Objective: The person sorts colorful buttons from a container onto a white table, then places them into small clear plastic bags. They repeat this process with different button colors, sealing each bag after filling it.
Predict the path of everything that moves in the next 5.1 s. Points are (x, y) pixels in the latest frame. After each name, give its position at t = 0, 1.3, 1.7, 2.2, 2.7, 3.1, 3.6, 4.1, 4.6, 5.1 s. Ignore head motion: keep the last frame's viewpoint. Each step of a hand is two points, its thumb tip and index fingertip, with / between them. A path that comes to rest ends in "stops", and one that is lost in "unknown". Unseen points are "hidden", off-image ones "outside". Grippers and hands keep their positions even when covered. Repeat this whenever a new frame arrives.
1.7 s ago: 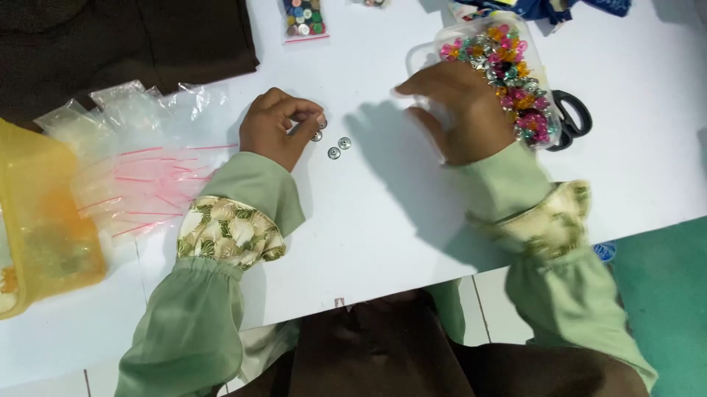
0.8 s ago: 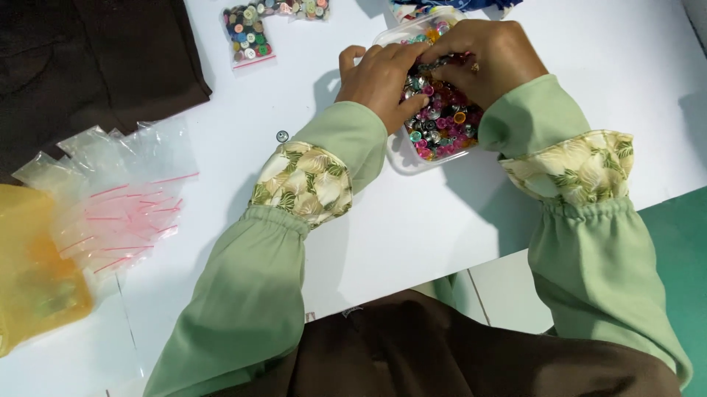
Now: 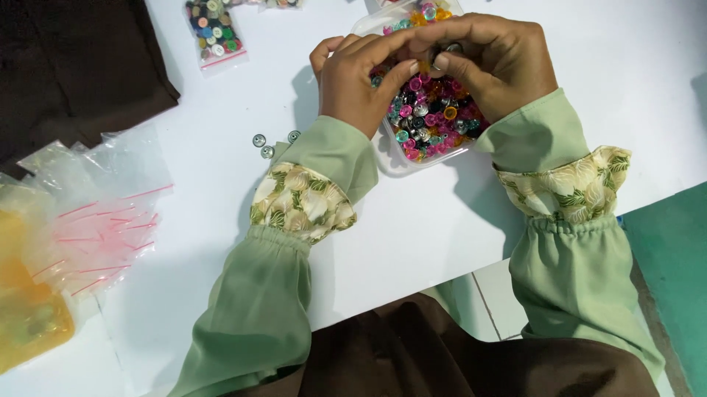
round silver button with dark face: hidden hidden hidden hidden hidden hidden (253, 156) (242, 165) (253, 172) (252, 167)
left hand: (415, 64)/(416, 32) (389, 87)/(398, 88) (400, 74)/(404, 71) (399, 82)/(400, 73) (396, 61)/(406, 41) (247, 126)/(249, 116) (227, 170)/(219, 145) (252, 188)/(221, 141) (252, 184)/(232, 161) (221, 166)/(216, 181)
right hand: (433, 52)/(418, 38) (401, 96)/(409, 69) (416, 72)/(424, 67) (426, 79)/(407, 75) (429, 66)/(420, 64) (332, 117)/(321, 123) (263, 148)/(236, 144) (273, 142)/(254, 130) (250, 173)/(246, 164) (252, 172)/(254, 170)

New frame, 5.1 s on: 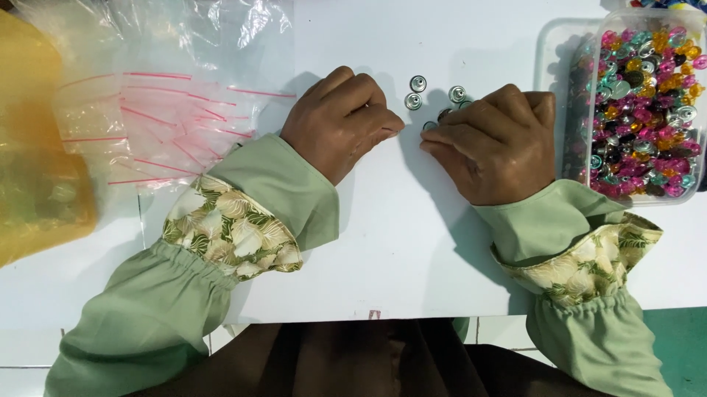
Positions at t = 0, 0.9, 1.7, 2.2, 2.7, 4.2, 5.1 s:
round silver button: (418, 83) (418, 83) (418, 83) (418, 83) (441, 77) (436, 90) (436, 90)
round silver button: (413, 101) (413, 101) (413, 101) (413, 101) (435, 96) (426, 107) (426, 107)
round silver button with dark face: (430, 127) (431, 127) (431, 127) (444, 111) (419, 122) stops
round silver button: (457, 94) (457, 94) (457, 94) (457, 94) (457, 94) (457, 94) (462, 111)
left hand: (387, 108)/(387, 127) (393, 107)/(402, 114) (387, 111)/(406, 102) (385, 109)/(406, 100) (389, 119)/(397, 93) (423, 135)/(426, 71) (409, 136)/(430, 96)
right hand: (421, 131)/(428, 132) (440, 120)/(447, 125) (468, 96)/(461, 91) (455, 100)/(439, 99) (455, 99)/(437, 89) (471, 127)/(467, 76) (461, 109)/(456, 98)

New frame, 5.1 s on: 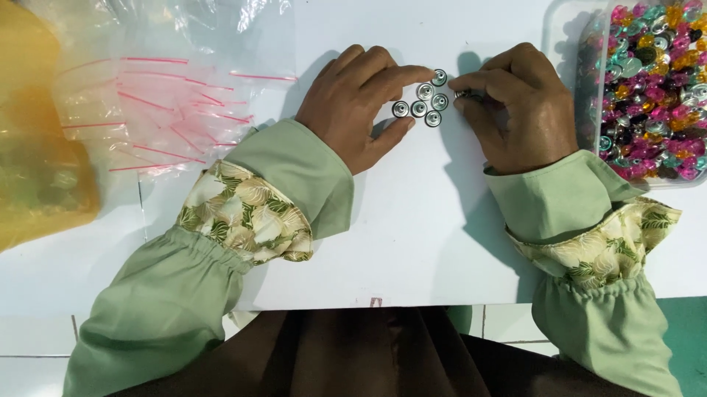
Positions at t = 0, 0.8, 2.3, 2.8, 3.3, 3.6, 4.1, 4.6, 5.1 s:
small clear zip bag with red seal: hidden hidden (293, 82) (322, 104) (342, 111) (337, 112) (334, 119) (328, 119) (324, 104)
left hand: (408, 121)/(428, 79) (421, 132)/(426, 65) (305, 106)/(297, 54) (344, 104)/(340, 96) (362, 112)/(348, 109) (370, 133)/(363, 51) (376, 136)/(371, 72) (375, 141)/(363, 91) (368, 133)/(348, 75)
right hand: (460, 92)/(455, 81) (474, 78)/(468, 47) (331, 74)/(324, 78) (356, 109)/(371, 91) (371, 117)/(367, 115) (364, 132)/(365, 133) (348, 169)/(350, 139) (343, 179)/(342, 129) (397, 125)/(419, 61)

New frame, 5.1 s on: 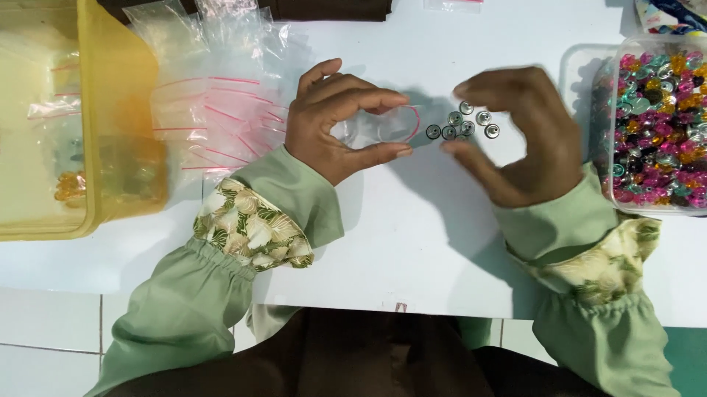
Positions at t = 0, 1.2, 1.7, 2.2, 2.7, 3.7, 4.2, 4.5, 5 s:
small clear zip bag with red seal: (378, 125) (388, 146) (392, 136) (394, 137) (395, 142) (396, 139) (396, 142) (396, 142) (400, 145)
left hand: (412, 150)/(400, 103) (422, 172)/(419, 119) (419, 161)/(413, 112) (421, 162)/(418, 113) (424, 169)/(420, 116) (423, 165)/(420, 116) (425, 166)/(420, 119) (423, 166)/(421, 119) (427, 172)/(424, 119)
right hand: (440, 144)/(462, 94) (429, 151)/(424, 148) (446, 144)/(446, 104) (449, 128)/(445, 124) (460, 133)/(445, 144) (455, 139)/(447, 131) (461, 132)/(450, 128) (466, 129)/(451, 127) (446, 142)/(439, 151)

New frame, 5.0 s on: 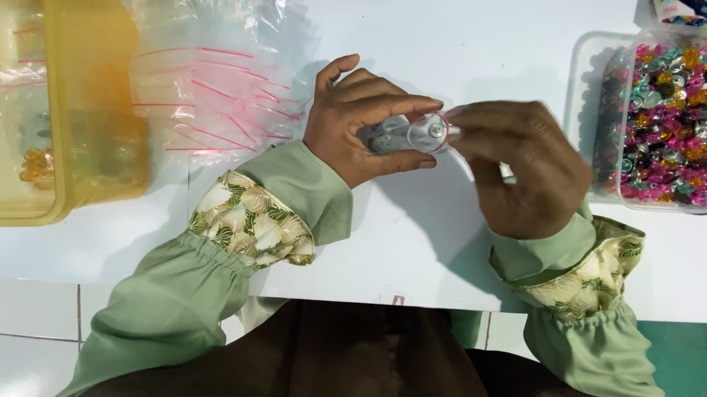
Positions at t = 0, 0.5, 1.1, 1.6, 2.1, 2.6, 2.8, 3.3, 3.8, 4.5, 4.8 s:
small clear zip bag with red seal: (409, 133) (398, 129) (413, 135) (416, 131) (386, 98) (407, 121) (408, 125) (409, 123) (421, 146) (448, 137) (447, 133)
left hand: (436, 164)/(436, 106) (430, 145)/(433, 104) (427, 156)/(438, 104) (413, 111)/(434, 76) (413, 121)/(408, 49) (427, 153)/(436, 92) (431, 158)/(439, 97) (429, 156)/(438, 99) (439, 185)/(450, 122) (437, 170)/(452, 143) (439, 177)/(455, 134)
right hand: (463, 132)/(455, 141) (443, 126)/(435, 119) (436, 140)/(437, 134) (430, 159)/(426, 109) (442, 131)/(431, 122) (449, 125)/(434, 127) (455, 126)/(440, 131) (474, 120)/(463, 115) (469, 134)/(465, 136) (480, 129)/(515, 94) (479, 119)/(486, 110)

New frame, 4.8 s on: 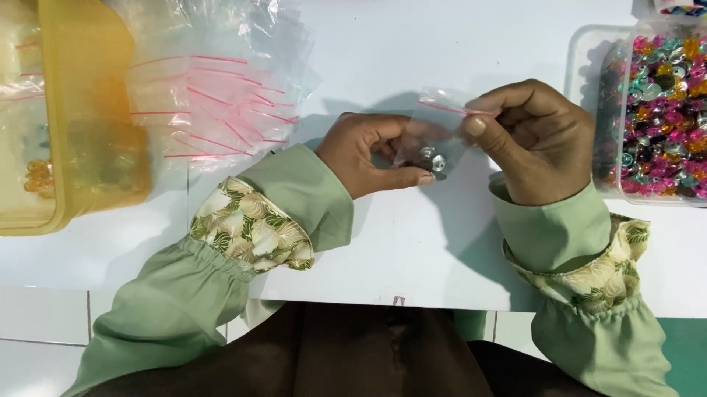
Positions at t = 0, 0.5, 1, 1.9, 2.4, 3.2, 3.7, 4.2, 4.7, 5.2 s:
small clear zip bag with red seal: (436, 135) (421, 137) (417, 143) (409, 130) (429, 92) (386, 91) (413, 118) (389, 129) outside hidden
left hand: (430, 179)/(444, 135) (418, 129)/(426, 115) (417, 121)/(403, 132) (401, 107)/(388, 116) (414, 141)/(420, 88) (415, 136)/(425, 84) (412, 141)/(424, 109) (353, 143)/(375, 116) outside (28, 153)/(25, 117)
right hand: (467, 119)/(474, 111) (449, 121)/(457, 121) (445, 123)/(450, 122) (407, 173)/(413, 143) (418, 145)/(430, 122) (436, 122)/(428, 102) (427, 133)/(441, 121) (379, 150)/(383, 139) outside (111, 222)/(31, 171)

